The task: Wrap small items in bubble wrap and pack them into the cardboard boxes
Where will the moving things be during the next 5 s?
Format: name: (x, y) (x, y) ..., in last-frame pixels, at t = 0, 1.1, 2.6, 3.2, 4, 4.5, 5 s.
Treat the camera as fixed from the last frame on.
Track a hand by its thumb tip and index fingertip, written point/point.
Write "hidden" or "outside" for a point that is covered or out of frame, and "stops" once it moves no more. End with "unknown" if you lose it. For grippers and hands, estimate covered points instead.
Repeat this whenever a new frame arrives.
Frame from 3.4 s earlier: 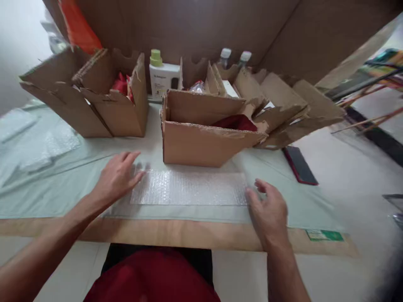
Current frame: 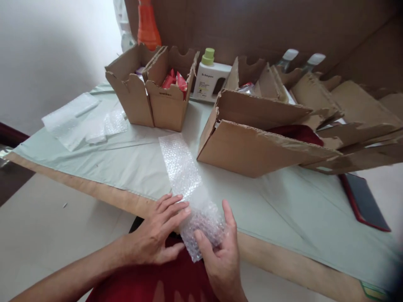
long bubble wrap strip: (189, 189) (179, 169) (179, 180) (183, 194) (205, 197) (222, 217) (361, 134)
left hand: (177, 236)/(193, 212) (173, 189)/(166, 167) (166, 190)/(166, 180) (180, 197)/(183, 190) (200, 215)/(196, 181) (212, 221)/(224, 209) (235, 143)/(245, 142)
right hand: (200, 229)/(223, 203) (201, 195)/(190, 191) (187, 198)/(182, 190) (191, 204)/(190, 201) (196, 206)/(194, 197) (237, 223)/(229, 208) (380, 128)/(368, 126)

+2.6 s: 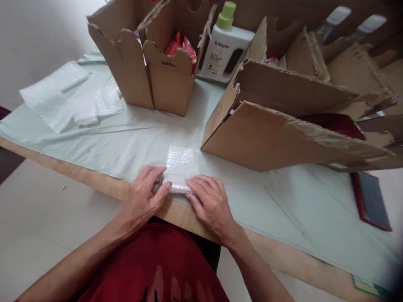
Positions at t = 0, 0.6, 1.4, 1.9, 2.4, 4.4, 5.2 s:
long bubble wrap strip: (181, 172) (186, 189) (211, 192) (238, 219) outside (193, 162) (235, 145)
cardboard box with maroon and white packets: (290, 122) (290, 122) (290, 122) (290, 122) (290, 122) (179, 147) (238, 134)
left hand: (166, 182)/(167, 171) (182, 193)/(185, 184) (203, 211)/(201, 175) (217, 220)/(231, 207) (256, 132)/(270, 132) (150, 166)/(145, 157) (191, 123)/(172, 91)
right hand: (189, 192)/(184, 182) (195, 201)/(192, 197) (200, 203)/(198, 191) (244, 223)/(237, 207) outside unknown

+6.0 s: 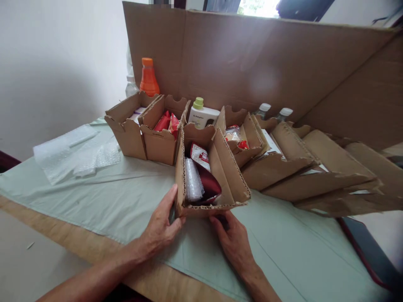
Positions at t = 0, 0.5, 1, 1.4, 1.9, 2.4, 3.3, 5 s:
long bubble wrap strip: (193, 180) (190, 130) stops
short bubble wrap strip: (52, 163) (52, 163) (52, 163) (52, 163) (52, 163) (52, 163) (52, 163) (29, 162)
cardboard box with maroon and white packets: (207, 174) (198, 131) stops
cardboard box with red snack bags: (164, 130) (164, 130) (164, 130) (164, 130) (160, 128) (158, 166) (222, 179) (223, 178)
left hand: (181, 216)/(179, 190) (179, 175)/(177, 173) (188, 191)/(192, 171) (209, 230)/(209, 202) (170, 267)/(178, 261) (120, 236)/(111, 209) (178, 210)/(172, 181) (22, 172)/(30, 173)
right hand: (213, 214)/(210, 215) (210, 197)/(206, 201) (210, 196)/(207, 200) (207, 193)/(206, 196) (165, 142)/(166, 126) (181, 199)/(171, 194) (242, 217)/(245, 209) unknown

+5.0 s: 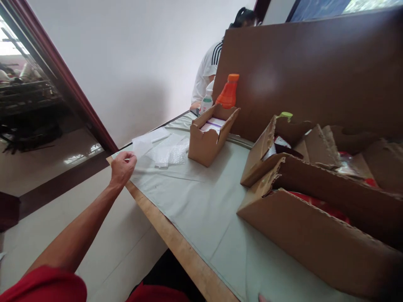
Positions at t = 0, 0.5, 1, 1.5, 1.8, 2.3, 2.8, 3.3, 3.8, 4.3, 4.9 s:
short bubble wrap strip: (137, 151) outside outside outside outside outside outside (262, 301) (254, 281) (256, 281) (258, 285)
left hand: (136, 157)/(137, 159) outside (234, 263)/(249, 276) outside/(272, 295) outside/(268, 292) (239, 269)/(240, 268) (281, 272)/(298, 270) outside (234, 299)/(250, 278) (237, 290)/(251, 281) (239, 284)/(253, 275)

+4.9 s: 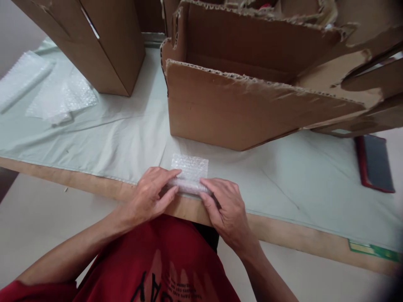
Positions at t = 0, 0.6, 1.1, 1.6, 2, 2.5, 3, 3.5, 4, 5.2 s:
short bubble wrap strip: (189, 177) (186, 173) (205, 201) hidden (354, 83) (278, 100) (264, 139) outside (189, 111) (157, 99)
cardboard box with red snack bags: (249, 86) (249, 86) (249, 86) (249, 86) (249, 86) (249, 86) (224, 144) outside (154, 101) (143, 69)
left hand: (175, 185)/(183, 173) (170, 187)/(167, 163) (192, 202)/(195, 166) (204, 110)/(222, 105) (204, 110)/(222, 108) (180, 116)/(158, 52) (164, 173)/(158, 176) (208, 154)/(199, 106) (108, 106)/(100, 82) (140, 125)/(138, 124)
right hand: (204, 193)/(198, 183) (203, 182)/(195, 175) (220, 207)/(215, 200) unknown

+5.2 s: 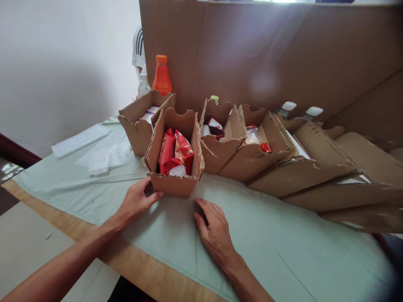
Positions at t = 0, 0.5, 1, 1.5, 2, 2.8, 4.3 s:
cardboard box with red snack bags: (175, 155) (179, 137) (180, 127) stops
cardboard box with white and purple packs: (144, 120) (144, 120) (144, 120) (144, 120) (144, 121) (198, 210) (242, 190)
left hand: (162, 190)/(159, 187) (166, 172)/(157, 162) (177, 188)/(180, 168) (174, 224)/(181, 199) (127, 229)/(133, 221) (123, 229)/(99, 199) (196, 206)/(188, 169)
right hand: (198, 212)/(193, 201) (199, 214)/(193, 209) (200, 212)/(194, 209) (198, 207)/(192, 204) (145, 131)/(142, 117) (278, 227)/(282, 207) (253, 226)/(264, 211)

